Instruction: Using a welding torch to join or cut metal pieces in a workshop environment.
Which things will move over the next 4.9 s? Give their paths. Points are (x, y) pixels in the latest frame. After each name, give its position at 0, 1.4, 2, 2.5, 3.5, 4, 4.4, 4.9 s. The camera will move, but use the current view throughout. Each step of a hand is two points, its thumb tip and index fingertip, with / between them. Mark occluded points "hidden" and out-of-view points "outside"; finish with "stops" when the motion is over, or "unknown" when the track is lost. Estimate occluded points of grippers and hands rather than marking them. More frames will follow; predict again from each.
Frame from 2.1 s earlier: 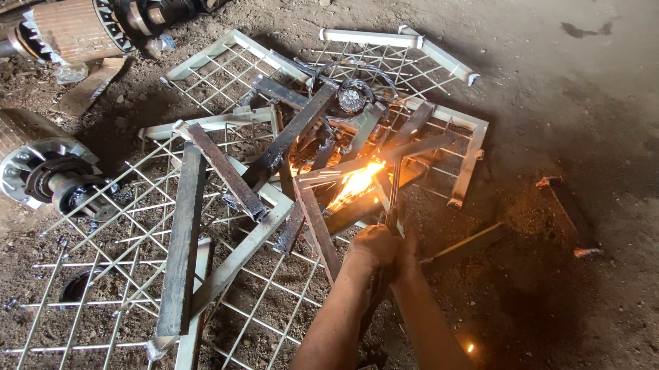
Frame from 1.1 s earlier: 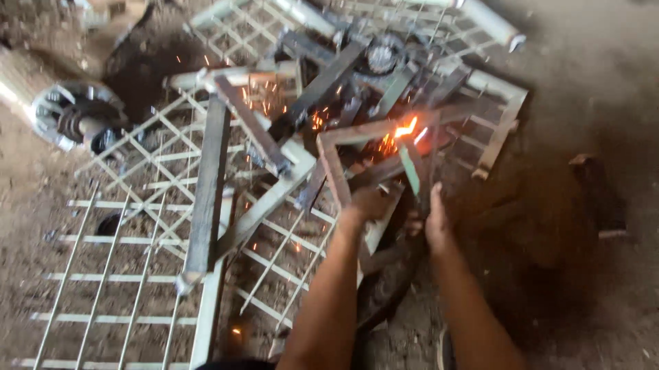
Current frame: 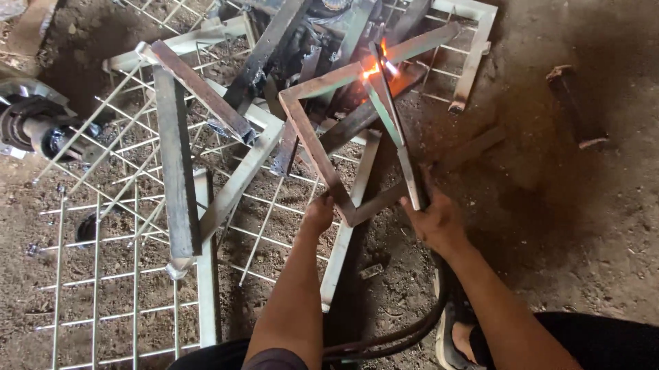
gas cutting torch: (404, 154) (552, 109) outside (535, 68) (464, 171) (458, 177) stops
green metal tube frame with crossbar: (382, 113) (445, 118) (448, 104) (380, 33) (350, 84) stops
left hand: (330, 197)/(326, 194) (396, 215)/(419, 180) (505, 118)/(504, 73) (324, 39)/(285, 22) (459, 194)/(439, 183) (461, 179)/(467, 177) (459, 176)/(462, 179) (460, 178)/(458, 180)
right hand: (403, 197)/(422, 164) (506, 183)/(510, 177) (580, 165)/outside (508, 157)/(547, 112) (491, 208)/(483, 165) (482, 220)/(476, 195) (484, 216)/(474, 186) (482, 214)/(473, 183)

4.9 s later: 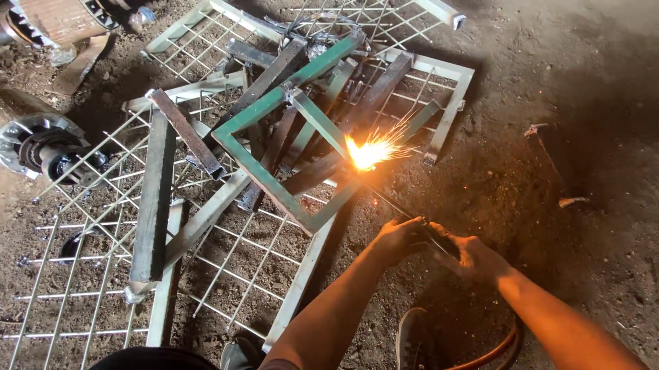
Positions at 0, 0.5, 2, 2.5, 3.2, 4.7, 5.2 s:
gas cutting torch: (414, 219) (414, 217) (416, 214) (417, 213) (408, 180) (438, 149) (486, 151)
left hand: (418, 218)/(421, 220) (420, 216)/(422, 219) (423, 215)/(428, 218) (425, 214)/(429, 218) (382, 194)/(387, 187) (390, 293)/(384, 301) (361, 236)/(361, 233)
right hand: (437, 256)/(433, 224) (436, 255)/(433, 222) (439, 255)/(434, 221) (442, 251)/(434, 222) (444, 227)/(437, 183) (467, 230)/(475, 187) (492, 238)/(526, 201)

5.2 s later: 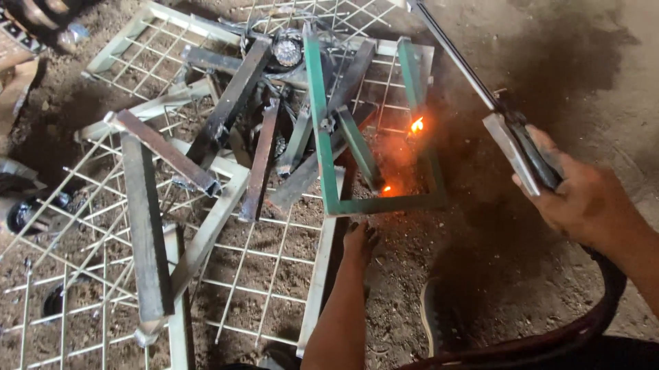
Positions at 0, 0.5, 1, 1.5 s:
gas cutting torch: (496, 113) (501, 117) (481, 149) (391, 201)
left hand: (365, 220)/(362, 219) (371, 211)/(375, 206) (432, 213)/(431, 217) (373, 215)/(384, 229)
right hand: (518, 186)/(536, 150) (527, 192)/(539, 151) (509, 217)/(518, 177) (390, 279)/(393, 249)

